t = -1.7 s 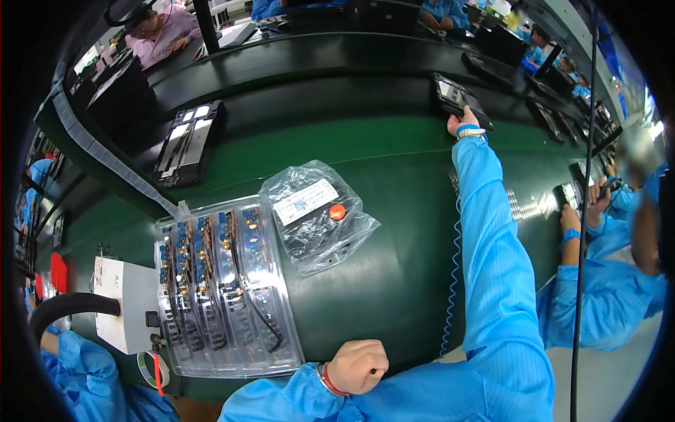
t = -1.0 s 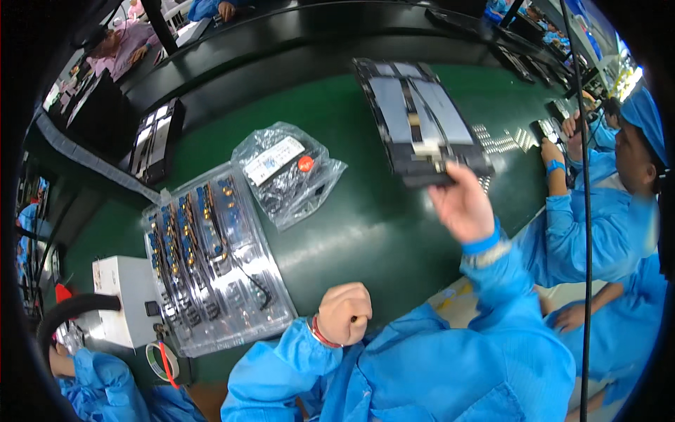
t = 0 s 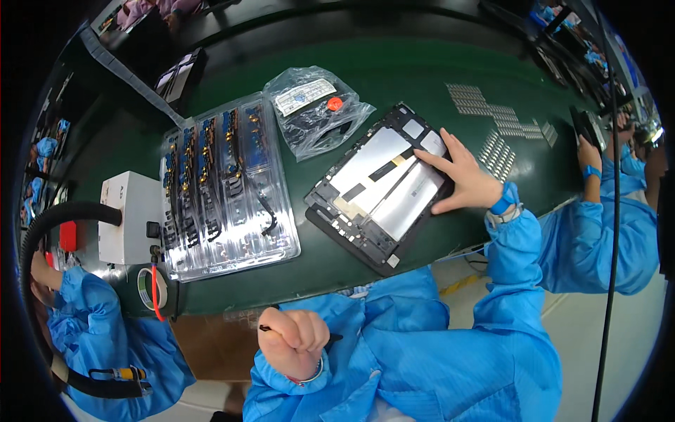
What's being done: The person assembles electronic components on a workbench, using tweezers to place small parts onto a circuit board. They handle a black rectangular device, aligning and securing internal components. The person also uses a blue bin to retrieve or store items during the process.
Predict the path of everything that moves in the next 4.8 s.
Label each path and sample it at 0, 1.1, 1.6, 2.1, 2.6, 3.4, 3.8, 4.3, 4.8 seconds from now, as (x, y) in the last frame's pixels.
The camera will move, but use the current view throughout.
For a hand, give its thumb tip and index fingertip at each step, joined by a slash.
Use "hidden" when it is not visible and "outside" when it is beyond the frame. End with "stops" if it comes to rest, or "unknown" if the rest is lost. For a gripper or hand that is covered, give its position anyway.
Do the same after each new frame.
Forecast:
tablet display assembly: (382, 184) (366, 188) (372, 191) (376, 206) (375, 207) (373, 207) (372, 207) (372, 199) (379, 194)
black foam mat: (343, 242) (293, 214) (293, 214) (293, 214) (293, 214) (293, 214) (293, 214) (293, 214) (386, 248)
black tweezers: (295, 332) (485, 214) (433, 108) (397, 137) (398, 144) (401, 143) (401, 143) (454, 132) (464, 211)
left hand: (267, 330)/(291, 343) (428, 216)/(411, 168) (399, 162)/(378, 133) (367, 178)/(356, 154) (370, 184)/(365, 152) unknown
right hand: (432, 208)/(417, 156) (484, 229)/(482, 195) (416, 108)/(406, 103) (385, 144)/(380, 139) (386, 151)/(382, 147) (387, 153)/(383, 146) (387, 152)/(383, 146) (436, 135)/(430, 130) (452, 231)/(459, 191)

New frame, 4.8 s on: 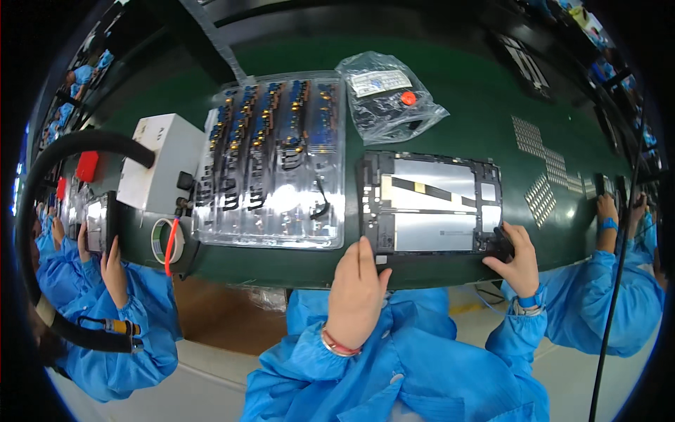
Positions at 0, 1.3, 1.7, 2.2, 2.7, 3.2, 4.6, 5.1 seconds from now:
black foam mat: (427, 260) (392, 259) stops
black tweezers: (503, 244) (496, 276) (465, 237) (436, 278) (422, 289) (445, 260) (451, 290) (454, 290)
black flex cable: (320, 193) (329, 174) (422, 224) (413, 224) (382, 255) (412, 216) (404, 232) (396, 253)
pale adhesive backing strip: hidden hidden (436, 202) (421, 217) (326, 268) hidden hidden hidden
left hand: (384, 272)/(366, 239) (301, 196)/(298, 177) (402, 284)/(401, 281) (394, 250)/(401, 237) (289, 281)/(297, 273) (238, 309)/(236, 307) (395, 242)/(393, 229) (354, 238)/(354, 227)
right hand: (487, 260)/(504, 223) (466, 266)/(448, 255) (425, 237)/(405, 227) (409, 255)/(408, 238) (411, 268)/(402, 248) (422, 249)/(416, 235) (409, 247)/(417, 233) (407, 259)/(410, 245)

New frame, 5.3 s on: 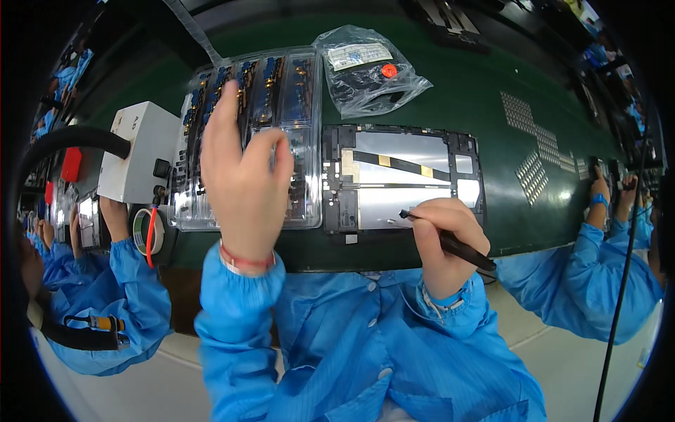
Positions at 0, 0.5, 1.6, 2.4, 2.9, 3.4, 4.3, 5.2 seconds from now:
black tweezers: (460, 249) (470, 257) (418, 180) (458, 181) (494, 177) (487, 169) (502, 166) (420, 151)
black flex cable: (407, 215) (417, 221) (407, 149) (431, 155) (445, 162) (442, 156) (444, 158) hidden
left hand: (279, 143)/(278, 137) (286, 180)/(279, 157) (403, 165)/(396, 131) (408, 172)/(418, 127) (394, 176)/(413, 145) (395, 175)/(408, 160) (408, 193)/(417, 172) (370, 251)/(399, 240)
right hand: (412, 223)/(414, 212) (424, 227)/(429, 215) (425, 163)/(418, 149) (457, 170)/(448, 143) (482, 172)/(483, 159) (474, 163)/(475, 147) (490, 160)/(486, 133) (435, 150)/(415, 133)

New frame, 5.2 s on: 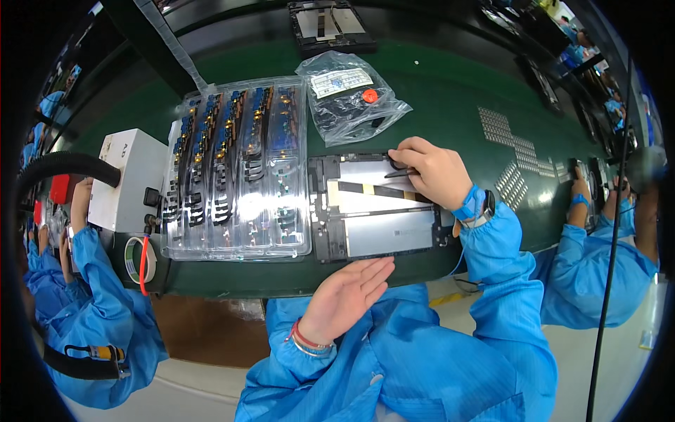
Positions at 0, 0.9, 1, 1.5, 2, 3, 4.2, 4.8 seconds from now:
tablet display assembly: (382, 206) (428, 203) (451, 187) (458, 220) (516, 227) (394, 203) (393, 205) (393, 16)
black foam mat: (313, 206) (313, 206) (313, 206) (313, 206) (313, 206) hidden (383, 263) (387, 44)
black tweezers: (401, 173) (463, 161) (500, 176) hidden hidden (408, 162) (474, 201) (477, 55)
left hand: (358, 273)/(385, 260) (446, 264)/(448, 253) (454, 270)/(455, 239) (417, 279)/(474, 251) (459, 271)/(489, 226) (402, 200)/(399, 174) (367, 299)/(343, 255) (291, 260)/(283, 244)
right hand: (415, 171)/(395, 156) (472, 168)/(452, 135) (487, 163)/(480, 117) (469, 189)/(491, 150) (487, 159)/(483, 111) (424, 161)/(395, 152) (461, 210)/(466, 186) (465, 49)/(462, 50)

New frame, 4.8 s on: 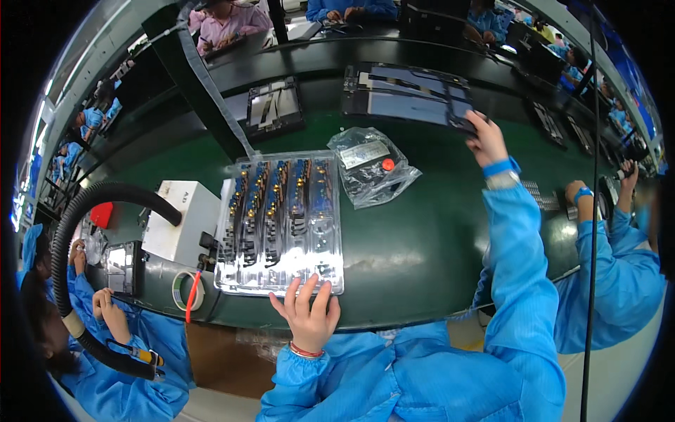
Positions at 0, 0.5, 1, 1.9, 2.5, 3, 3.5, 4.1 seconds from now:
tablet display assembly: (409, 96) (391, 102) (378, 104) (375, 114) stops
black foam mat: (406, 121) (388, 122) (374, 123) hidden hidden hidden hidden hidden
black tweezers: (481, 117) (444, 105) (417, 119) (418, 195) (429, 193) (434, 193) (422, 194) (419, 201)
left hand: (331, 300)/(326, 284) (321, 310)/(336, 302) (318, 314)/(327, 304) (346, 290)/(344, 273) (345, 287)/(344, 271) (345, 290)/(344, 269) (407, 238)/(384, 208) unknown
right hand: (470, 114)/(468, 114) (427, 106)/(432, 115) (412, 124)/(425, 116) (407, 200)/(403, 195) (415, 195)/(411, 199) (422, 189)/(414, 192) (403, 198)/(401, 186) (402, 207)/(399, 196)

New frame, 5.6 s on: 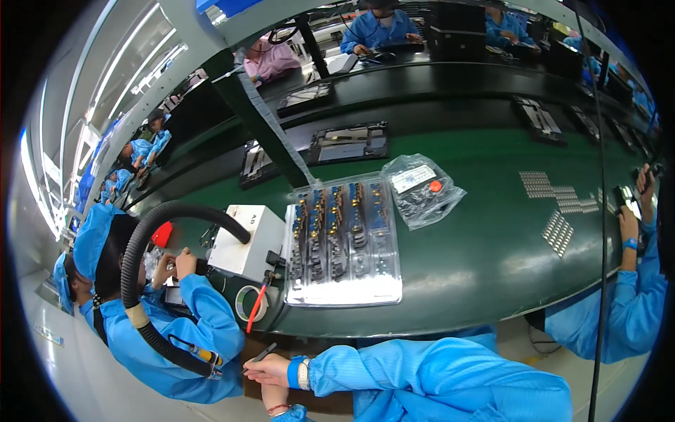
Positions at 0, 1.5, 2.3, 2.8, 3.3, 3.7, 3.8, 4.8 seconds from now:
black tweezers: (262, 356) (494, 204) (492, 212) (495, 211) (494, 211) (496, 211) (496, 211) (498, 217)
left hand: (281, 372)/(273, 361) (479, 349)/(483, 344) (475, 354)/(479, 351) (476, 355)/(479, 350) (481, 353)/(481, 348) (482, 352)/(481, 348) (482, 353)/(482, 348) (482, 279)/(485, 273)
right hand: (245, 362)/(245, 366) (481, 204)/(474, 201) (482, 212)/(476, 209) (484, 211)/(478, 207) (485, 211)/(480, 206) (485, 212)/(480, 206) (485, 212)/(481, 205) (486, 221)/(486, 210)

